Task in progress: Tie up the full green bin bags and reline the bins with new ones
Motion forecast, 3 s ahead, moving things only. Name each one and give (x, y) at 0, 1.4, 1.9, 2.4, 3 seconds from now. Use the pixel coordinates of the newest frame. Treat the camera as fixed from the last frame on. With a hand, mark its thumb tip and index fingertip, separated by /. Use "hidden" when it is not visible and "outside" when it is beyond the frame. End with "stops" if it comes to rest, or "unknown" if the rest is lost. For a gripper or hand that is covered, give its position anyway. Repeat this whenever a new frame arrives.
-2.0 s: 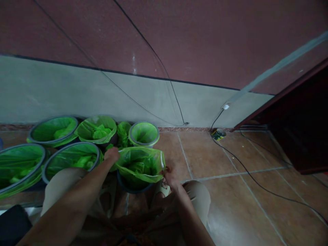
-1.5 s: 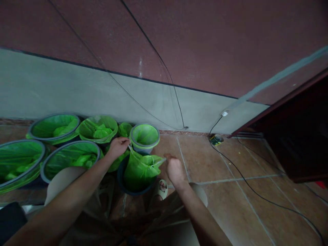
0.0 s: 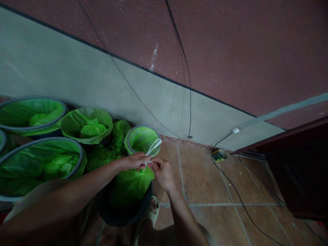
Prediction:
full green drawstring bin bag: (131, 187) (130, 186) (128, 188) (126, 190) (123, 189)
left hand: (154, 157)/(149, 168) (138, 163)/(130, 165) (147, 159)/(144, 164) (146, 171)/(142, 173) unknown
right hand: (154, 164)/(150, 163) (152, 167)/(150, 170) (152, 166)/(145, 164) (148, 166)/(144, 158) (145, 169)/(145, 166)

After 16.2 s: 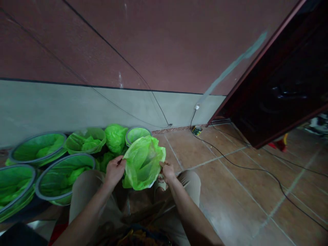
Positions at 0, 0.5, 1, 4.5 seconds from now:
empty green bin bag: (143, 163) (137, 138) (134, 156) (91, 209)
right hand: (160, 160)/(160, 163) (207, 140)/(206, 138) (168, 174)/(165, 174) (129, 179)/(125, 188)

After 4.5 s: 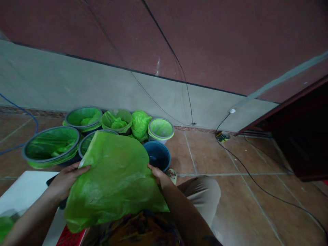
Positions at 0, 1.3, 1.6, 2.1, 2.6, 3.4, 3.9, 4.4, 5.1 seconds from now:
empty green bin bag: (115, 179) (137, 146) (136, 142) (117, 169) (124, 178) (123, 168) (119, 161) (150, 156) (157, 156)
left hand: (95, 169)/(93, 164) (99, 127)/(98, 119) (88, 123)/(88, 120) (71, 189)/(69, 184) (82, 182)/(84, 172) (86, 168)/(88, 163) (83, 152)/(90, 144) (151, 153)/(148, 154) (156, 154)/(157, 154)
right hand: (148, 165)/(143, 171) (186, 143)/(183, 133) (191, 140)/(185, 137) (167, 187)/(160, 186) (159, 174)/(157, 166) unknown

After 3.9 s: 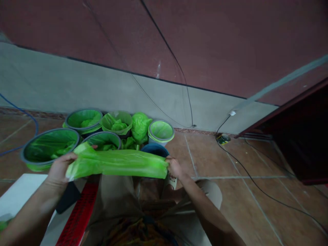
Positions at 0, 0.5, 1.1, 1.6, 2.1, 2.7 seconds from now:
empty green bin bag: (119, 164) (150, 158) (158, 158) (158, 154) (158, 159) (158, 157)
left hand: (83, 155)/(90, 147) (152, 155)/(148, 157) (157, 157)/(158, 156) (150, 153)/(148, 154) (155, 149)/(151, 152) (143, 151)/(144, 150)
right hand: (165, 165)/(164, 168) (165, 163)/(163, 162) (155, 158)/(156, 157) (166, 160)/(164, 158) (157, 161)/(158, 159) (172, 158)/(172, 162)

